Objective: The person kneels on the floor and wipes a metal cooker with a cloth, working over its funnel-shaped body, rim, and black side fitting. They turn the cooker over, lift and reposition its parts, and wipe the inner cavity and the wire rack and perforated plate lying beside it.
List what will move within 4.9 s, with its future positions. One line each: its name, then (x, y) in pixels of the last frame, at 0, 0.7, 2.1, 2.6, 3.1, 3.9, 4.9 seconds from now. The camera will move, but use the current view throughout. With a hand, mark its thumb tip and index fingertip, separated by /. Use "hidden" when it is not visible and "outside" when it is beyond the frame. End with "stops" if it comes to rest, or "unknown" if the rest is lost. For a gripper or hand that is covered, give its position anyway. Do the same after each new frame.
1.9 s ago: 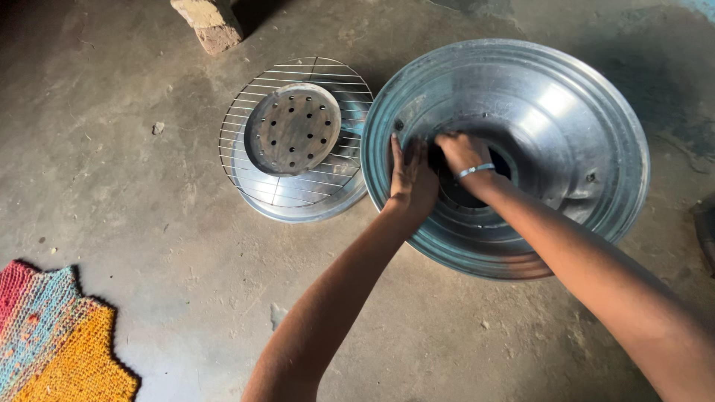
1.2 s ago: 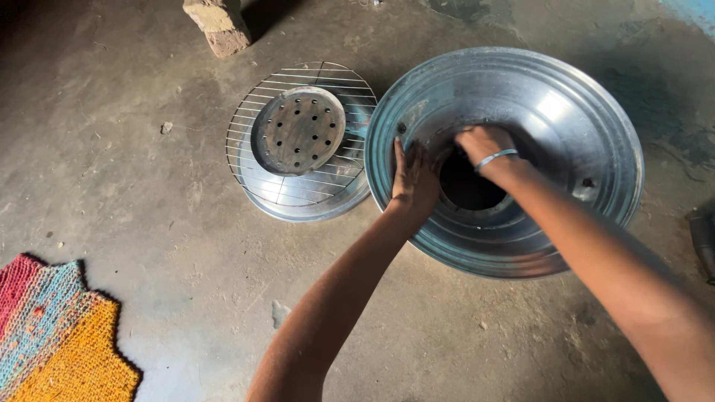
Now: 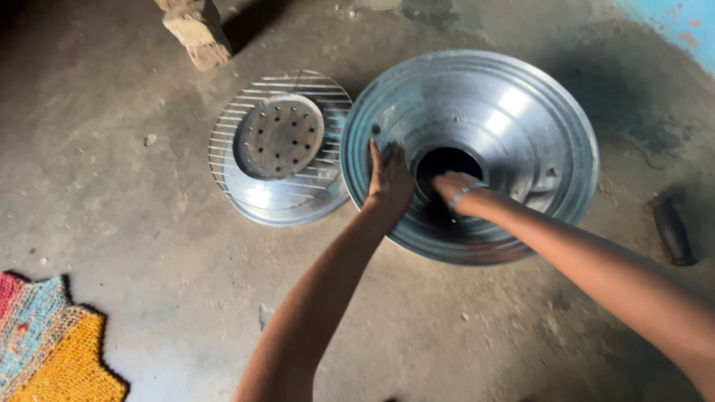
black-and-white patterned cloth: (439, 188) (434, 185) (492, 100) (431, 73) (518, 74) (485, 60) (529, 88)
left hand: (404, 178)/(405, 160) (407, 179)/(406, 163) (393, 150)/(391, 129) (393, 153)/(396, 132) (395, 153)/(397, 129) (390, 165)/(389, 136) (394, 169)/(395, 145)
right hand: (448, 189)/(442, 190) (441, 193)/(437, 192) (492, 101)/(490, 93) (445, 100)/(424, 78) (508, 120)/(511, 76) (484, 84)/(473, 60) (542, 94)/(531, 85)

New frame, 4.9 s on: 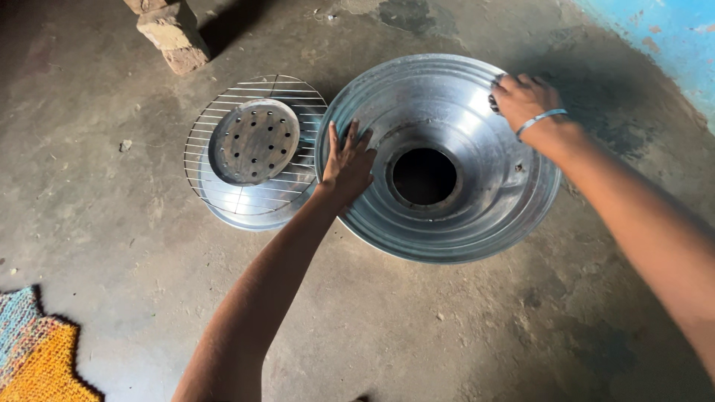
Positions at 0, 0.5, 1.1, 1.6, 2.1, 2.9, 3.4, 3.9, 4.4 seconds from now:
black-and-white patterned cloth: (498, 98) (512, 114) (528, 130) (533, 169) (505, 225) (421, 242) (394, 236) (468, 235) (470, 234)
left hand: (371, 177)/(371, 153) (371, 178)/(369, 158) (371, 177)/(369, 158) (382, 188)/(376, 171) (358, 162)/(352, 135) (349, 164)/(326, 140) (351, 163)/(327, 140) (406, 183)/(398, 150) (462, 234)/(462, 176)
right hand: (511, 104)/(500, 95) (523, 112)/(513, 104) (534, 132)/(532, 122) (542, 170)/(542, 162) (508, 225)/(501, 218) (430, 241)/(414, 242) (396, 234)/(385, 235) (477, 239)/(461, 229) (468, 240)/(468, 187)

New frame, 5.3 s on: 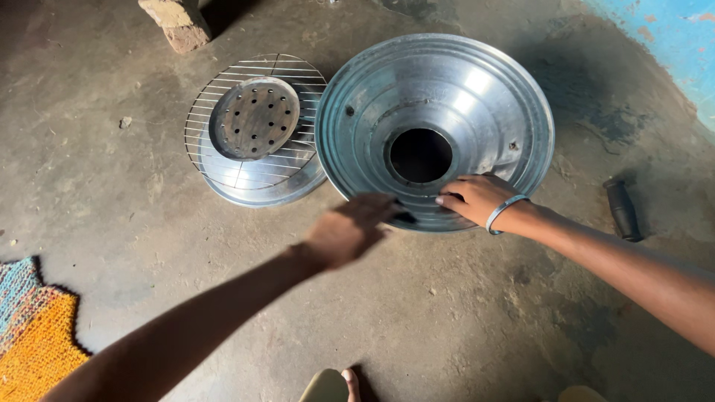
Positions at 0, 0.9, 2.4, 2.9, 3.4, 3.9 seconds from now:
black-and-white patterned cloth: (398, 212) (341, 152) (336, 137) (336, 142) (338, 104) (340, 153)
left hand: (386, 236)/(400, 216) (340, 171)/(346, 145) (356, 161)/(329, 129) (351, 163)/(328, 134) (342, 128)/(333, 96) (343, 179)/(332, 148)

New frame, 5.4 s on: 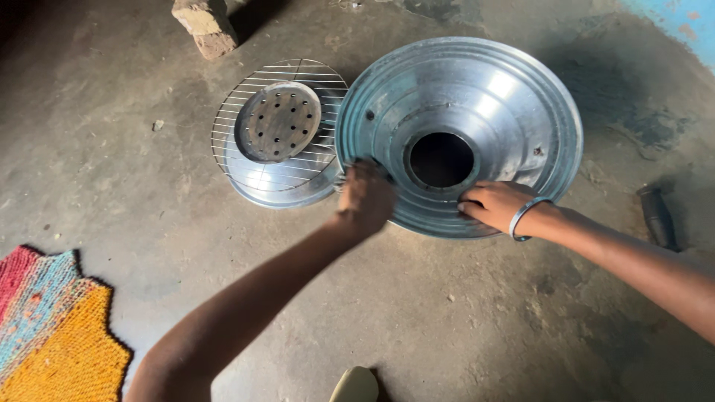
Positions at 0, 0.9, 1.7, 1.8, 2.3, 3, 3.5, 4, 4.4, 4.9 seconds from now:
black-and-white patterned cloth: (360, 171) (506, 201) (526, 184) (521, 189) (549, 106) (549, 108) (556, 114) (558, 111) (508, 73) (397, 69)
left hand: (390, 194)/(378, 180) (457, 199)/(436, 182) (460, 222)/(459, 204) (509, 224)/(500, 214) (543, 227)/(537, 173) (542, 226)/(544, 174) (546, 227)/(546, 177) (404, 132)/(386, 91) (359, 106)/(341, 103) (361, 104)/(344, 105)
right hand: (464, 207)/(466, 203) (500, 197)/(498, 198) (525, 206)/(523, 191) (525, 212)/(519, 198) (552, 105)/(542, 96) (554, 106)/(547, 105) (572, 117)/(552, 99) (568, 131)/(549, 110) (523, 74)/(504, 61) (410, 65)/(391, 54)

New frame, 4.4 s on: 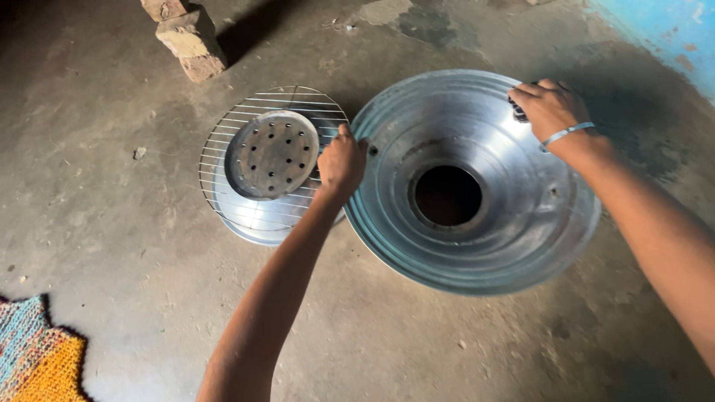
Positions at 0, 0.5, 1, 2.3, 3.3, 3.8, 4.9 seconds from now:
funnel-shaped metal cooker body: (469, 182) (473, 180) (472, 181) (466, 176) (461, 173) (463, 172) (486, 140)
black-and-white patterned cloth: (518, 107) (404, 101) (431, 95) (564, 190) (558, 202) (512, 246) (644, 111)
left hand: (365, 140)/(346, 137) (367, 138)/(349, 138) (366, 139)/(348, 136) (392, 173)/(372, 130) (385, 180)/(371, 134) (384, 179)/(371, 134) (487, 169)/(493, 162)
right hand: (534, 108)/(514, 94) (417, 98)/(396, 86) (439, 92)/(424, 77) (566, 199)/(578, 176) (567, 217)/(558, 206) (507, 249)/(515, 242) (659, 93)/(648, 84)

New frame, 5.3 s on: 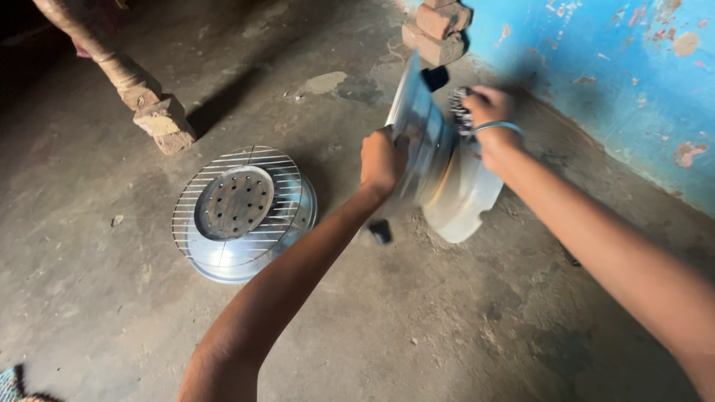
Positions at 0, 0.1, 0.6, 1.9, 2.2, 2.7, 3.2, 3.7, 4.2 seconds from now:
funnel-shaped metal cooker body: (438, 154) (435, 163) (426, 152) (416, 147) (410, 144) (421, 147) (427, 148) (430, 149) (417, 144)
black-and-white patterned cloth: (461, 112) (438, 113) (397, 117) (397, 122) (383, 148) (376, 94) (371, 76) (375, 81) (376, 118)
left hand: (405, 135)/(401, 135) (398, 129)/(401, 134) (352, 99)/(371, 128) (341, 95)/(354, 122) (338, 92)/(352, 118) (354, 92)/(368, 121) (353, 93)/(375, 116) (353, 91)/(377, 128) (361, 95)/(357, 103)
right hand: (467, 101)/(461, 97) (444, 99)/(440, 106) (377, 143)/(376, 112) (390, 124)/(391, 100) (380, 162)/(373, 130) (373, 107)/(371, 84) (368, 77)/(374, 59) (374, 85)/(382, 81) (378, 129)/(368, 96)

